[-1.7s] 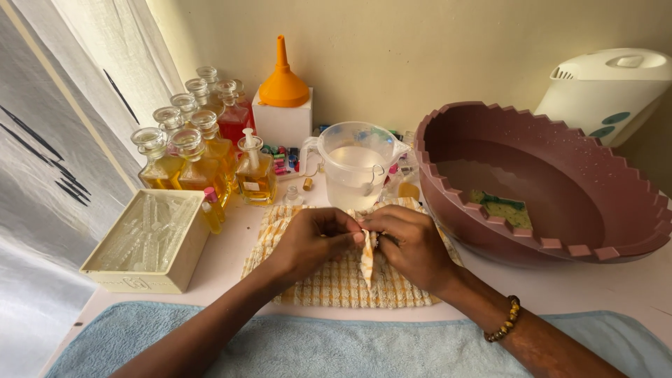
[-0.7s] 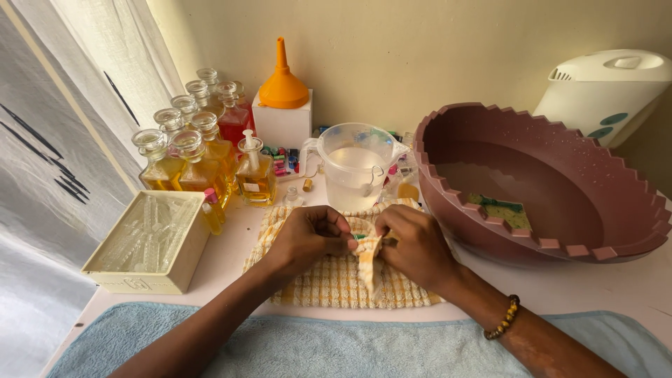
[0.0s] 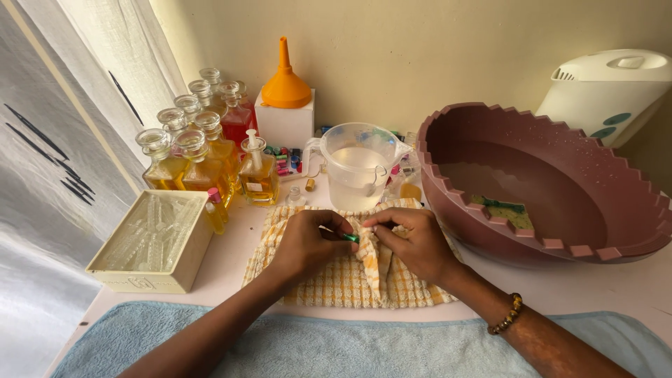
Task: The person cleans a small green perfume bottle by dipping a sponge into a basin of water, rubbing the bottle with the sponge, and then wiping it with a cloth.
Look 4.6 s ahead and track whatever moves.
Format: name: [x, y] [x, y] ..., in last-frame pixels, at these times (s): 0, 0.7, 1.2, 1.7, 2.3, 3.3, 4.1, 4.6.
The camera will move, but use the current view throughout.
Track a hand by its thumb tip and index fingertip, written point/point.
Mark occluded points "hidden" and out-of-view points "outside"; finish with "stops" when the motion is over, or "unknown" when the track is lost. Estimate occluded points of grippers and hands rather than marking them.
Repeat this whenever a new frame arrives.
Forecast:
left hand: [353, 250]/[351, 234] [357, 237]/[345, 232] [356, 241]/[359, 236] [341, 248]/[348, 220] [352, 246]/[354, 216] [350, 250]/[347, 227] [357, 239]/[359, 227] [353, 249]/[352, 211]
right hand: [374, 227]/[366, 223] [363, 239]/[355, 225] [366, 238]/[360, 234] [360, 242]/[352, 231] [359, 240]/[352, 231] [365, 235]/[344, 227] [367, 240]/[358, 227] [362, 245]/[352, 228]

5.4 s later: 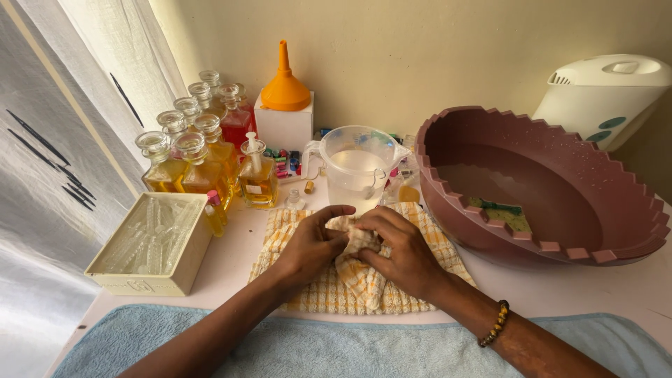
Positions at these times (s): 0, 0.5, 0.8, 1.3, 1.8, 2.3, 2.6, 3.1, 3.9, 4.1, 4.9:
small green perfume bottle: hidden hidden hidden hidden hidden [351, 227] [348, 220] [350, 231] hidden hidden [354, 212]
left hand: [352, 242]/[360, 211] [365, 248]/[358, 212] [364, 250]/[350, 217] [366, 254]/[365, 211] [354, 251]/[356, 200] [354, 238]/[355, 199] [352, 233]/[351, 193] [344, 239]/[345, 225] [362, 246]/[373, 224] [363, 246]/[375, 225] [354, 224]/[352, 216]
right hand: [355, 246]/[355, 231] [363, 246]/[375, 237] [363, 243]/[362, 238] [367, 243]/[368, 242] [358, 248]/[358, 233] [372, 225]/[362, 218] [381, 209]/[377, 203] [350, 239]/[345, 227] [365, 229]/[360, 214] [364, 227]/[358, 213] [392, 211]/[379, 200]

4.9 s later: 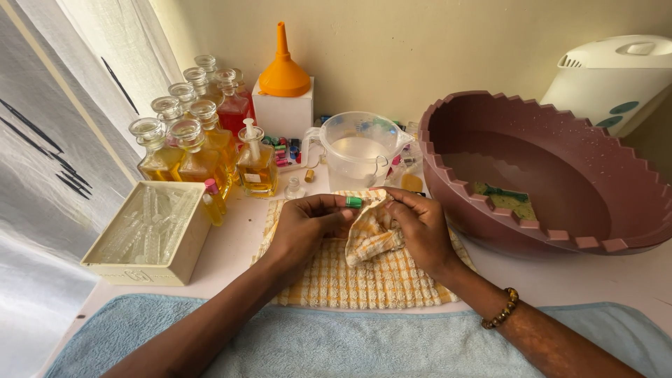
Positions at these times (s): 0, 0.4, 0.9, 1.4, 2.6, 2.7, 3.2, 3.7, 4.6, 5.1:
small green perfume bottle: [354, 202] [363, 215] [367, 215] [363, 221] [355, 219] [356, 218] [363, 213] [354, 217] hidden hidden
left hand: [354, 214]/[352, 206] [353, 227]/[361, 216] [360, 230]/[368, 218] [366, 229]/[368, 222] [356, 213]/[356, 216] [355, 217]/[358, 218] [364, 220]/[365, 215] [356, 229]/[357, 218] [364, 226]/[360, 221] [362, 236]/[371, 223]
right hand: [393, 201]/[379, 190] [363, 222]/[360, 200] [363, 219]/[361, 206] [365, 224]/[368, 222] [357, 223]/[354, 206] [357, 229]/[349, 203] [363, 223]/[359, 212] [352, 230]/[346, 205] [360, 214]/[364, 207] [367, 203]/[366, 215]

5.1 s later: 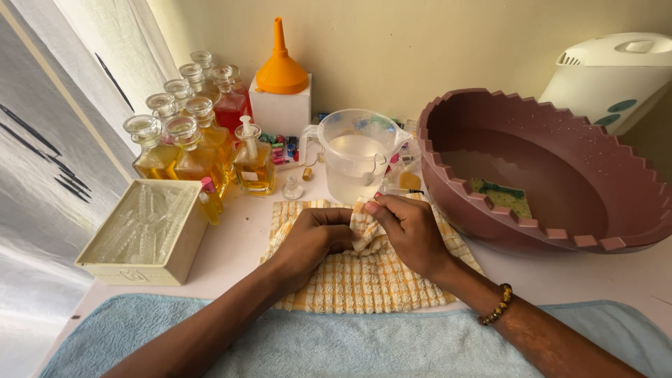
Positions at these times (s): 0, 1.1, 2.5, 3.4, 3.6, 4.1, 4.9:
small green perfume bottle: hidden [352, 216] [335, 214] [362, 210] [357, 205] [356, 214] [363, 214]
left hand: [362, 234]/[371, 220] [353, 208]/[356, 211] [355, 207]/[354, 213] [365, 214]/[361, 208] [359, 208]/[355, 205] [361, 218]/[366, 204] [361, 201]/[351, 230]
right hand: [366, 201]/[365, 213] [371, 222]/[359, 217] [369, 215]/[367, 209] [371, 215]/[375, 212] [371, 212]/[369, 210] [367, 215]/[371, 199] [370, 215]/[370, 212]

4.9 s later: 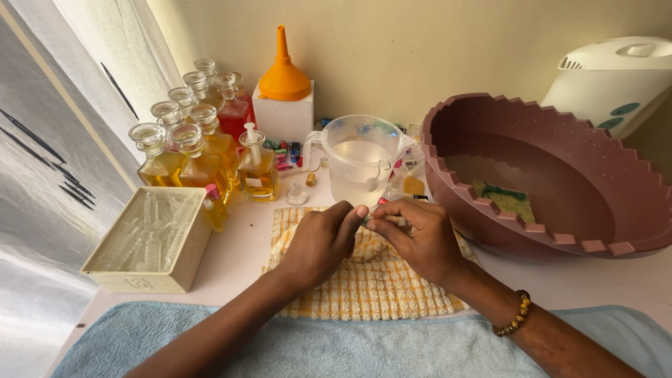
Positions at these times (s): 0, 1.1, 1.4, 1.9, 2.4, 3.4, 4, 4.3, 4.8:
small green perfume bottle: [365, 220] [362, 216] [368, 224] [352, 212] [364, 218] [357, 210] [361, 219] [362, 209] [361, 207]
left hand: [363, 207]/[353, 236] [360, 216]/[362, 217] [363, 209]/[348, 247] [366, 209]/[359, 216] [362, 221]/[366, 226] [360, 213]/[361, 219] [363, 198]/[352, 237] [364, 221]/[364, 191] [358, 209]/[365, 214]
right hand: [372, 221]/[372, 219] [372, 221]/[372, 216] [368, 225]/[376, 230] [370, 215]/[365, 214] [372, 223]/[371, 218] [369, 220]/[369, 212] [365, 219]/[364, 214] [375, 216]/[377, 190] [375, 212]/[373, 206]

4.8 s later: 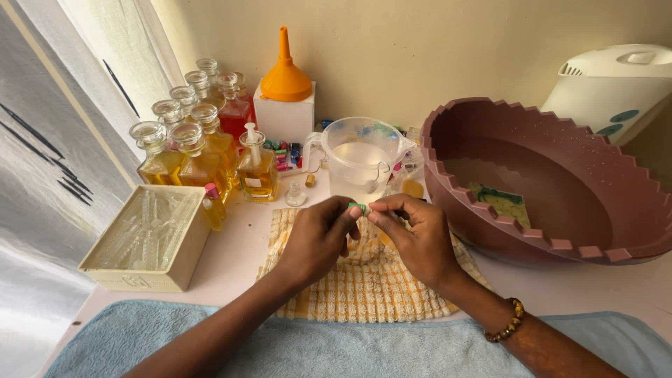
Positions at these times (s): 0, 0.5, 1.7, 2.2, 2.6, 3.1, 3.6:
small green perfume bottle: [360, 208] [364, 220] [361, 220] [368, 216] [367, 223] [365, 208] [342, 196]
left hand: [358, 209]/[364, 215] [361, 204]/[351, 252] [367, 208]/[354, 232] [364, 204]/[355, 236] [368, 208]/[354, 248] [369, 212]/[362, 219] [341, 198]/[336, 203]
right hand: [374, 213]/[372, 207] [369, 219]/[372, 225] [370, 221]/[369, 223] [374, 218]/[370, 212] [370, 222]/[369, 218] [379, 211]/[375, 208] [391, 197]/[389, 191]

